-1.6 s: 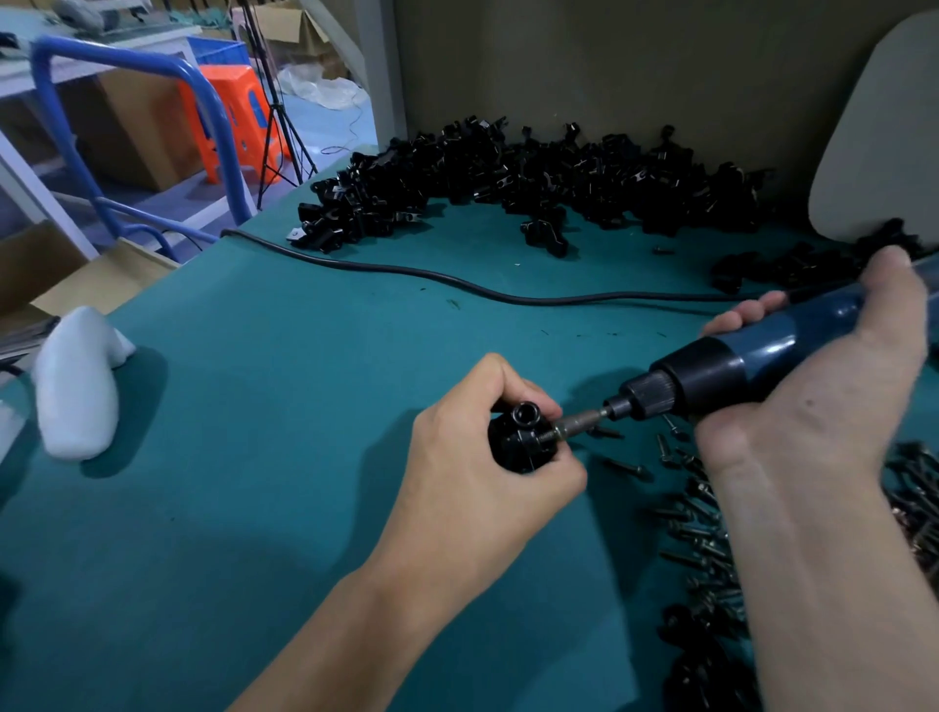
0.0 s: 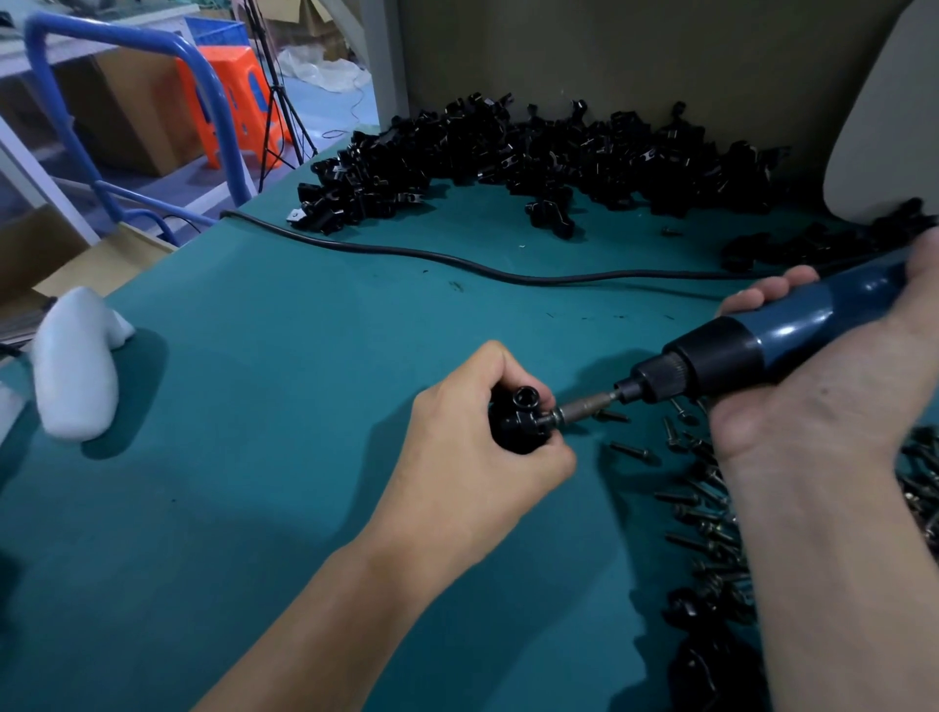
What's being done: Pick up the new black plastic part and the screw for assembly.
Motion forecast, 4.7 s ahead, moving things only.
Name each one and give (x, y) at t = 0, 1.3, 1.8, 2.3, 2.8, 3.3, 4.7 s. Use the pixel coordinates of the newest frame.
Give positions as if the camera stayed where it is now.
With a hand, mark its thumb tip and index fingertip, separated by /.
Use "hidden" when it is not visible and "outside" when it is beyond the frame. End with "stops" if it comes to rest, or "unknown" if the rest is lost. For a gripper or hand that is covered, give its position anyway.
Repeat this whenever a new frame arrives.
blue electric screwdriver: hidden hidden (613, 353) (496, 361) stops
black plastic clamp assembly: hidden hidden (395, 352) (409, 351) (423, 354) (449, 373) (624, 461)
dark metal screw: hidden hidden (421, 340) (439, 342) (437, 344) (486, 368) (696, 460)

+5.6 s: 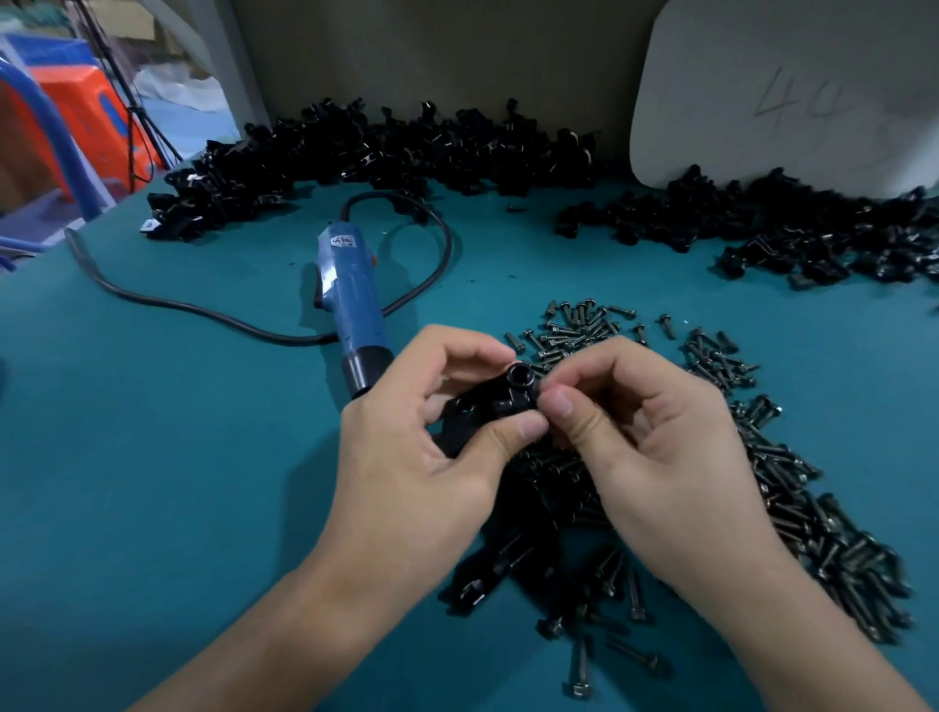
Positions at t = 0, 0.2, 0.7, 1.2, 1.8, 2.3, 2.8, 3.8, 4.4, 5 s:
black plastic clamp assembly: (491, 407) (495, 400) (461, 390) (483, 404) (497, 416) (500, 420) (489, 408) (490, 408) (499, 419) (504, 418)
dark metal screw: (540, 393) (540, 390) (564, 377) (824, 367) hidden hidden hidden (834, 387) stops
dark metal screw: hidden hidden hidden hidden hidden hidden (698, 350) (544, 389) (556, 409) (559, 410)
left hand: (545, 415)/(520, 360) (538, 416)/(527, 360) (507, 396)/(496, 345) (538, 409)/(518, 356) (548, 423)/(531, 360) (555, 430)/(542, 367) (538, 421)/(529, 366) (533, 416)/(523, 363) (549, 427)/(541, 372) (550, 427)/(543, 374)
right hand: (542, 392)/(541, 400) (550, 395)/(541, 388) (568, 384)/(559, 372) (821, 365)/(824, 370) (794, 371)/(787, 362) (722, 430)/(707, 415) (725, 363)/(698, 334) (550, 410)/(546, 374) (562, 377)/(574, 442) (565, 384)/(565, 436)

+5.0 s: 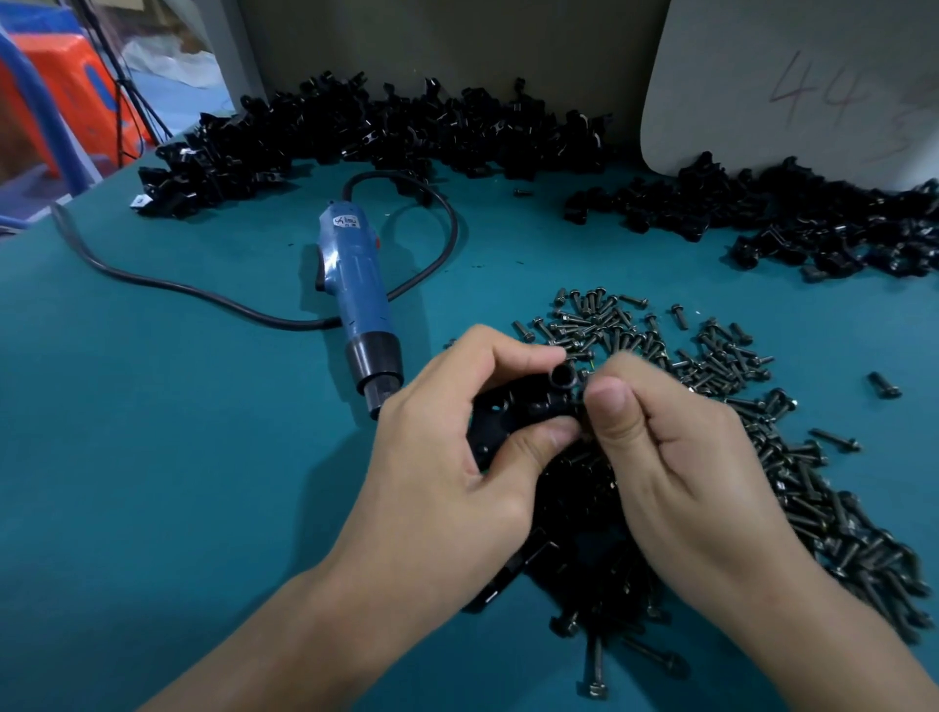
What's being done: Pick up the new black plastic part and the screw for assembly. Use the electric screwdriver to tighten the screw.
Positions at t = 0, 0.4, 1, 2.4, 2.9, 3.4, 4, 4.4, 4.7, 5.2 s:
blue electric screwdriver: (365, 311) (365, 311) (365, 311) (397, 325) (412, 319) (412, 312) (529, 260) hidden hidden hidden
black plastic clamp assembly: (521, 410) (517, 407) (268, 282) (191, 294) (193, 293) (202, 292) (326, 299) hidden hidden hidden
dark metal screw: (581, 402) (579, 397) (281, 225) (210, 257) (211, 257) (222, 256) (355, 277) hidden hidden hidden
left hand: (569, 420)/(565, 365) (567, 422)/(562, 367) (308, 268)/(251, 231) (216, 275)/(162, 256) (217, 272)/(166, 252) (228, 274)/(175, 255) (367, 284)/(355, 260) unknown
right hand: (590, 376)/(584, 429) (599, 371)/(576, 424) (491, 310)/(506, 320) (443, 210)/(364, 277) (481, 200)/(351, 275) (469, 187)/(361, 267) (544, 114)/(522, 180) unknown

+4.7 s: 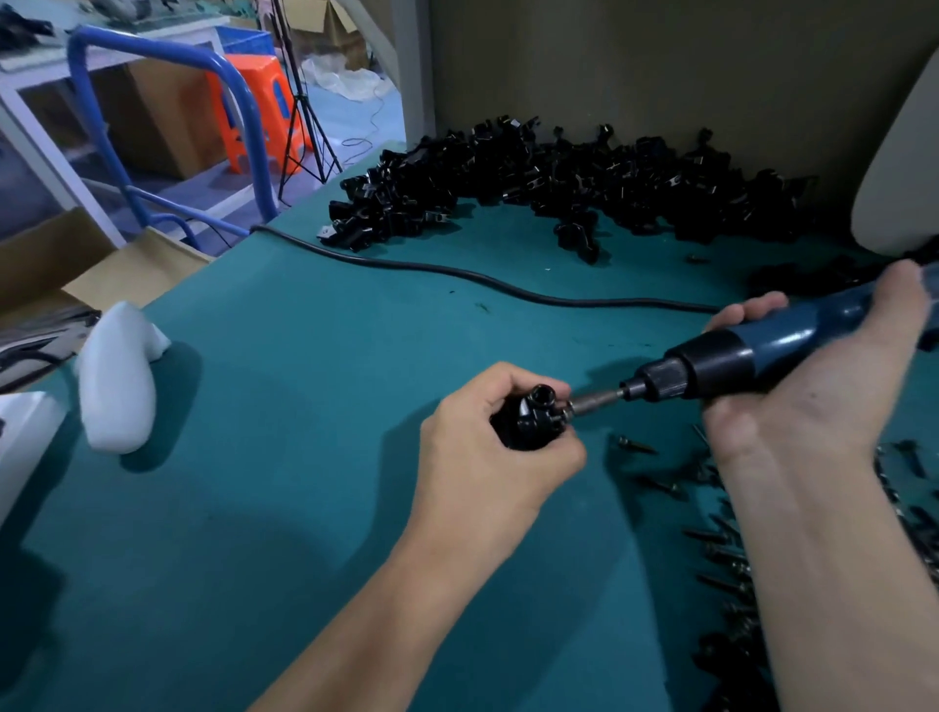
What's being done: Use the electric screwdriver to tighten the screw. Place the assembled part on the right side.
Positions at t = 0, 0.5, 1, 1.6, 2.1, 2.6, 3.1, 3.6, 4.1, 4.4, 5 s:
blue electric screwdriver: hidden hidden hidden hidden hidden hidden (523, 363) (505, 368) stops
black plastic clamp assembly: hidden hidden hidden hidden hidden hidden (351, 363) (379, 357) (520, 398) (905, 592) hidden

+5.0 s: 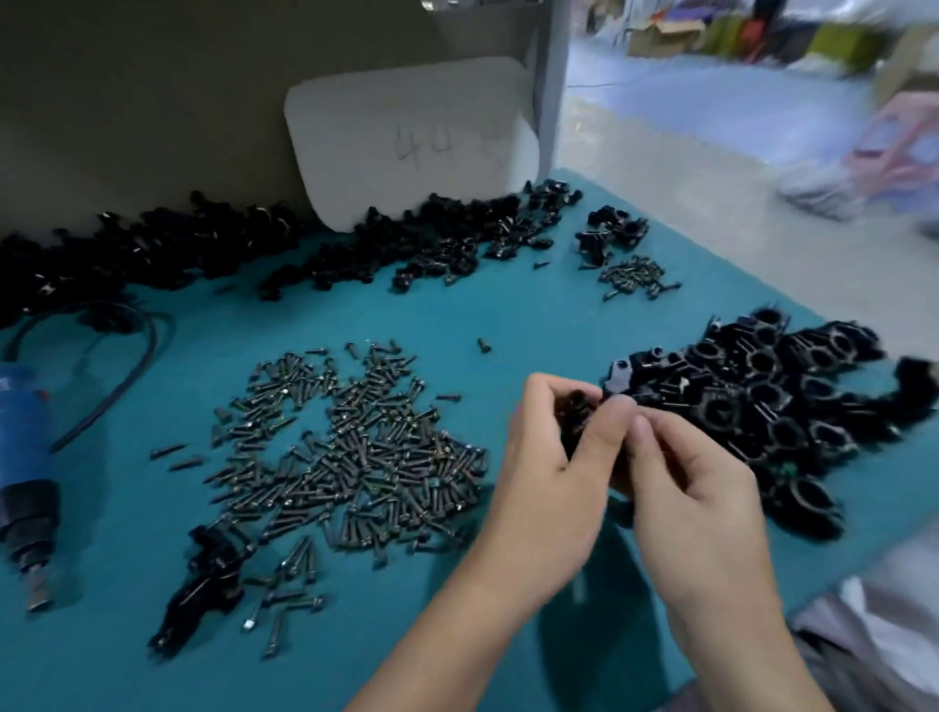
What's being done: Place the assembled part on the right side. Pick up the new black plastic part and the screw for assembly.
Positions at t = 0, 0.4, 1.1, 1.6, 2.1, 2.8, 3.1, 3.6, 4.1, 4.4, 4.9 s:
black plastic bracket: hidden hidden hidden hidden hidden hidden (145, 255) (53, 281) (128, 442) (138, 433) (146, 422)
left hand: (624, 400)/(604, 401) (737, 410)/(707, 367) (631, 390)/(636, 357) (85, 341)/(102, 311) (115, 284)/(133, 274) (155, 268)/(151, 262) (158, 254)/(147, 253) (69, 312)/(35, 267) (131, 438)/(136, 417) (125, 431)/(138, 421) (147, 439)/(145, 421)
right hand: (632, 420)/(598, 412) (736, 447)/(723, 419) (711, 443)/(727, 394) (122, 330)/(96, 307) (166, 279)/(163, 263) (171, 274)/(165, 285) (168, 268)/(150, 259) (91, 315)/(67, 303) (298, 353)/(287, 346) (432, 245)/(435, 233) (438, 238)/(465, 234)

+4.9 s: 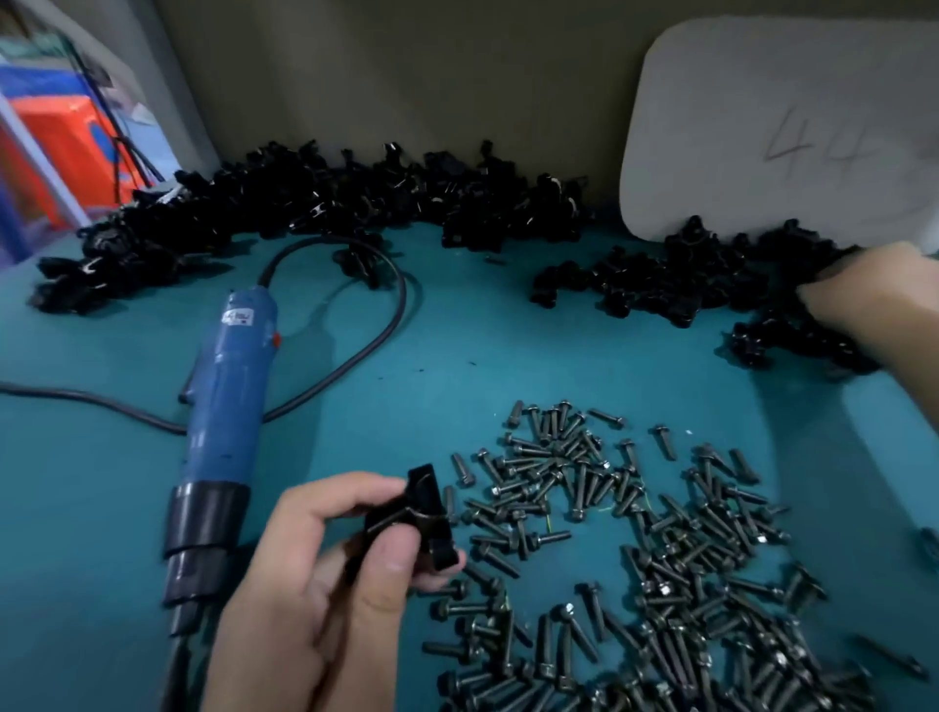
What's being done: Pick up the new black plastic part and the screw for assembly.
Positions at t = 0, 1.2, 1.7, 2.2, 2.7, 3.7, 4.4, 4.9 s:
black plastic bracket: (408, 521) (384, 546) (382, 556) (370, 566) (362, 574) (361, 566) (367, 559) (380, 561)
small black plastic clamp cap: hidden (452, 514) (459, 504) (430, 524) (422, 529) (395, 534) (394, 530) (404, 533)
left hand: (403, 565)/(406, 517) (426, 567)/(415, 461) (431, 576)/(414, 484) (434, 566)/(413, 486) (442, 578)/(418, 479) (430, 561)/(422, 518) (425, 557)/(421, 506) (442, 555)/(432, 532)
right hand: (790, 288)/(828, 294) (492, 485)/(448, 467) (499, 486)/(449, 489) (453, 497)/(415, 514) (447, 503)/(406, 528) (426, 502)/(403, 550) outside/(580, 598) (646, 625)/(609, 635)

